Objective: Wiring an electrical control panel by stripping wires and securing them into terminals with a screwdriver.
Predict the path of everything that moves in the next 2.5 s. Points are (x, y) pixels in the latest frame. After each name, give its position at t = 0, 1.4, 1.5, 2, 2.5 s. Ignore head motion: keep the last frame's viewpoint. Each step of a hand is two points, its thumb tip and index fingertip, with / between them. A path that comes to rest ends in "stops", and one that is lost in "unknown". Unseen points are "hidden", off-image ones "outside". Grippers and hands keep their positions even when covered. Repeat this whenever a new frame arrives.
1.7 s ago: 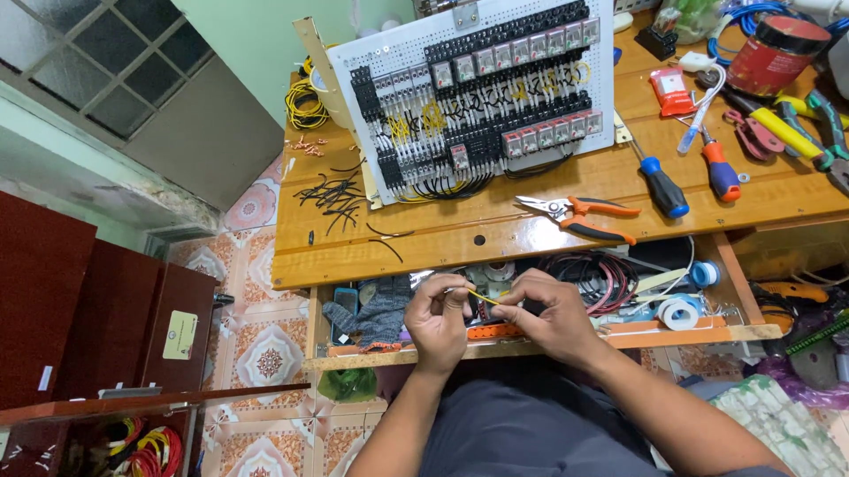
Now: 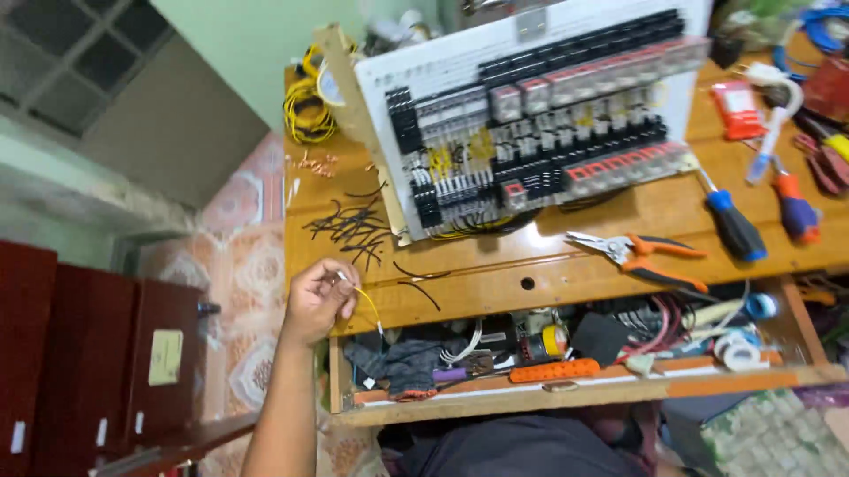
short yellow wire with white sleeves: (369, 299) (451, 270) (450, 267) (445, 262) (444, 261)
left hand: (351, 278)/(352, 278) (467, 273)/(451, 264) (469, 275)/(454, 267) (457, 262)/(449, 256) (455, 260)/(455, 259)
right hand: outside/(603, 469) (482, 274)/(477, 277) (481, 277)/(477, 280) (476, 285)/(475, 289) (481, 273)/(488, 280)

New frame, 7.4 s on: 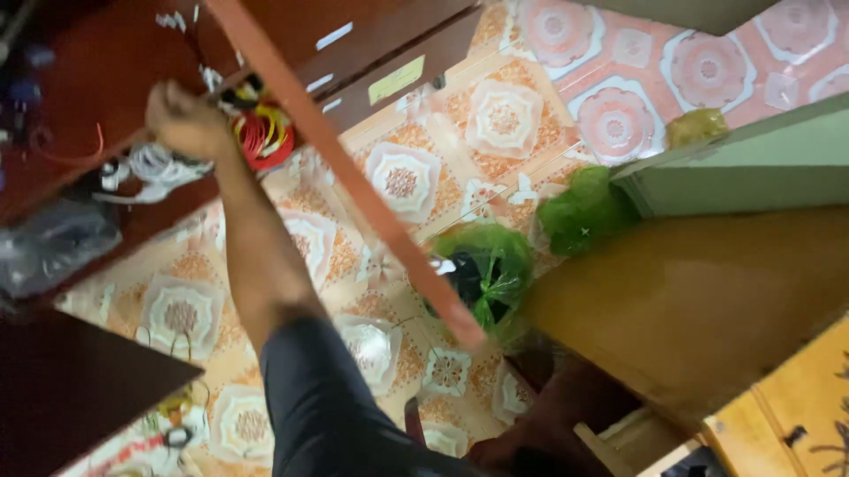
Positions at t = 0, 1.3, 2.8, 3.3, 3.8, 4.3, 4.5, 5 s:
left hand: (173, 91)/(168, 86) outside outside outside outside outside outside outside

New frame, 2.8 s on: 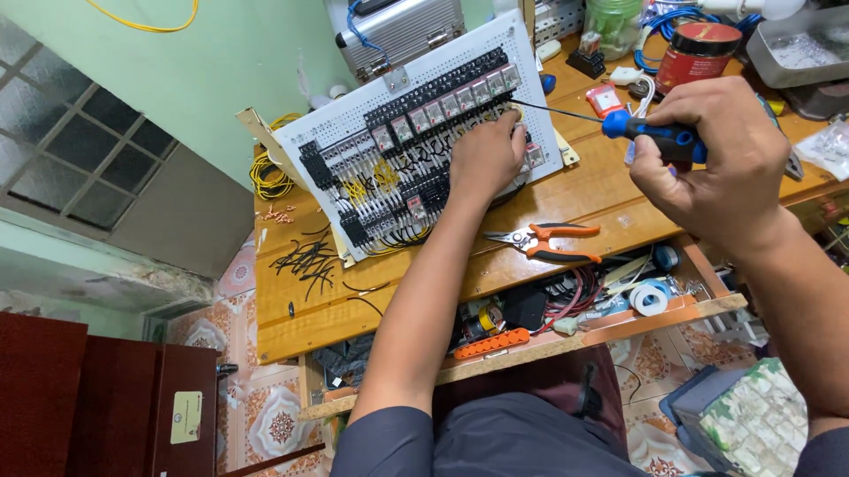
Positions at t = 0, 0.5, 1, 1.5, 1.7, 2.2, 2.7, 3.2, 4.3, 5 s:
blue and black screwdriver: (624, 125) (578, 93) (575, 108) (557, 109) (568, 104) (553, 107) (559, 106) (569, 99) (572, 104) (575, 103)
left hand: (522, 127)/(516, 117) (514, 132)/(509, 121) (492, 124)/(496, 125) (495, 125)/(495, 125) (501, 125)/(496, 129) (499, 126)/(500, 134) (506, 127)/(501, 129) (510, 131)/(508, 130) (495, 118)/(494, 106) (493, 119)/(494, 106)
right hand: (647, 131)/(656, 117) (575, 89)/(581, 75) (595, 107)/(579, 85) (586, 120)/(559, 91) (547, 113)/(610, 90) (576, 112)/(580, 94) (580, 107)/(575, 101) (567, 104)/(598, 83) (553, 111)/(588, 70) (566, 112)/(590, 73)

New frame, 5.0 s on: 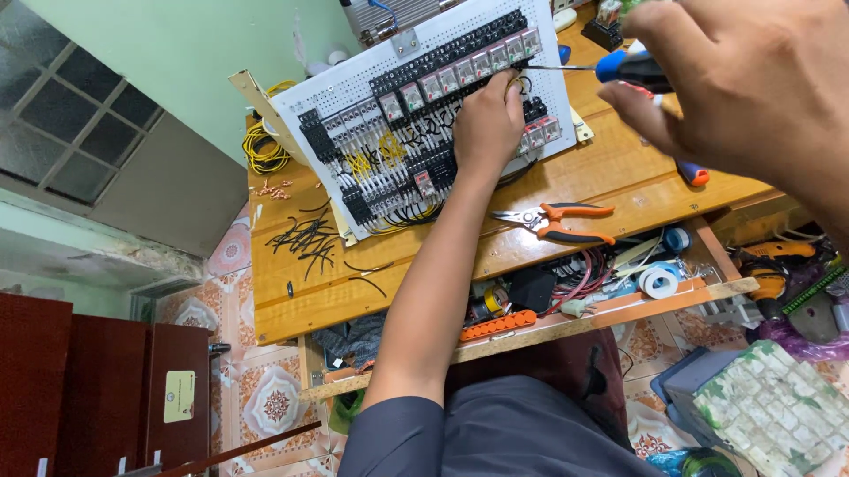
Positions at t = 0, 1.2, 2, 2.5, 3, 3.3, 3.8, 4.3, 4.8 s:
blue and black screwdriver: (618, 68) (636, 117) (636, 122) (641, 120) (651, 113) (645, 114) (646, 108) (648, 112) (646, 120)
left hand: (512, 89)/(513, 75) (511, 90)/(512, 82) (522, 92)/(532, 66) (517, 97)/(532, 67) (513, 102)/(545, 59) (512, 103)/(544, 58) (514, 105)/(546, 60) (510, 108)/(549, 67) (508, 116)/(548, 71)
right hand: (609, 76)/(639, 32) (628, 121)/(685, 103) (663, 139)/(633, 105) (669, 127)/(650, 116) (654, 122)/(688, 84) (648, 129)/(674, 84) (661, 126)/(665, 61) (659, 126)/(664, 81) (643, 140)/(667, 81)

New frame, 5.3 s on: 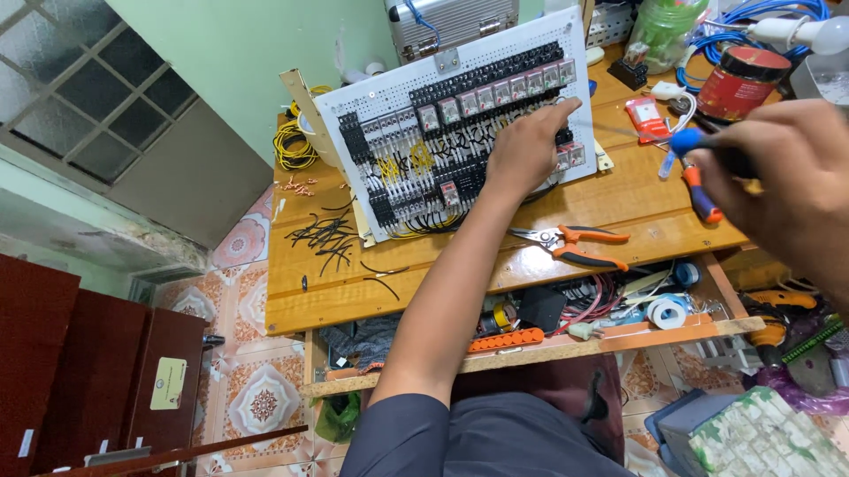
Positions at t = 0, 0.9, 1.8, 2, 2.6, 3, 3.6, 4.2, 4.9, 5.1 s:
blue and black screwdriver: (691, 143) (651, 194) stops
short yellow wire with white sleeves: (519, 246) (463, 275) (438, 273) (441, 268) (436, 260) (437, 261) (439, 260) (437, 258) (446, 263) (446, 262)
left hand: (534, 138)/(575, 99) (466, 287)/(460, 282) (434, 271)/(430, 270) (440, 273)/(433, 270) (425, 263)/(419, 263) (428, 265)/(420, 267) (429, 269)/(426, 271) (428, 264)/(424, 264) (436, 268)/(440, 268) (437, 269)/(438, 270)
right hand: (697, 154)/(725, 137) (648, 216)/(649, 200) (446, 270)/(458, 269) (451, 267)/(461, 261) (448, 262)/(455, 261) (448, 263)/(457, 260) (450, 257)/(463, 256) stops

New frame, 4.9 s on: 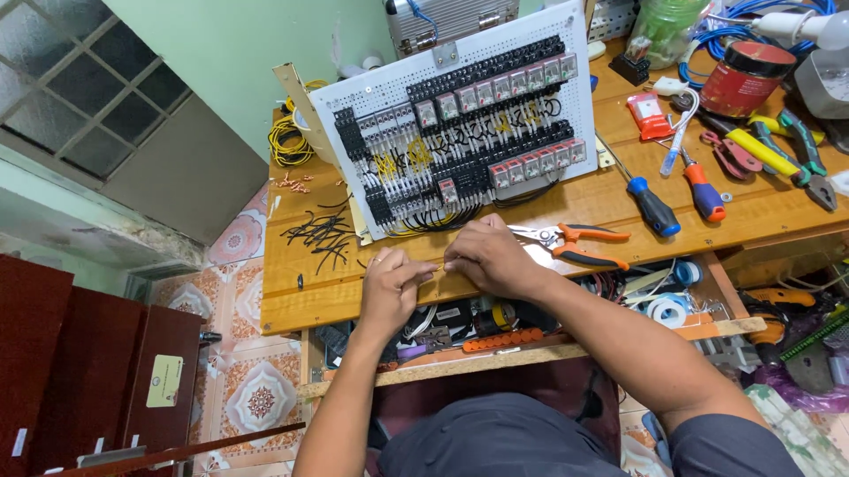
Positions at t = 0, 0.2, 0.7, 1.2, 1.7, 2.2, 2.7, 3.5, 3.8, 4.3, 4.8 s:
short yellow wire with white sleeves: (439, 268) (439, 266) (441, 261) (443, 257) (443, 256) (442, 258) (436, 262) (435, 272) (433, 276) (439, 275) (367, 303)
left hand: (429, 271)/(433, 272) (430, 273)/(431, 273) (436, 272)/(434, 267) (444, 258)/(441, 256) (442, 259)/(439, 256) (436, 258)/(435, 258) (427, 265)/(424, 266) (425, 274)/(417, 275) (420, 280)/(415, 282) (436, 281)/(437, 275) (368, 306)/(367, 304)

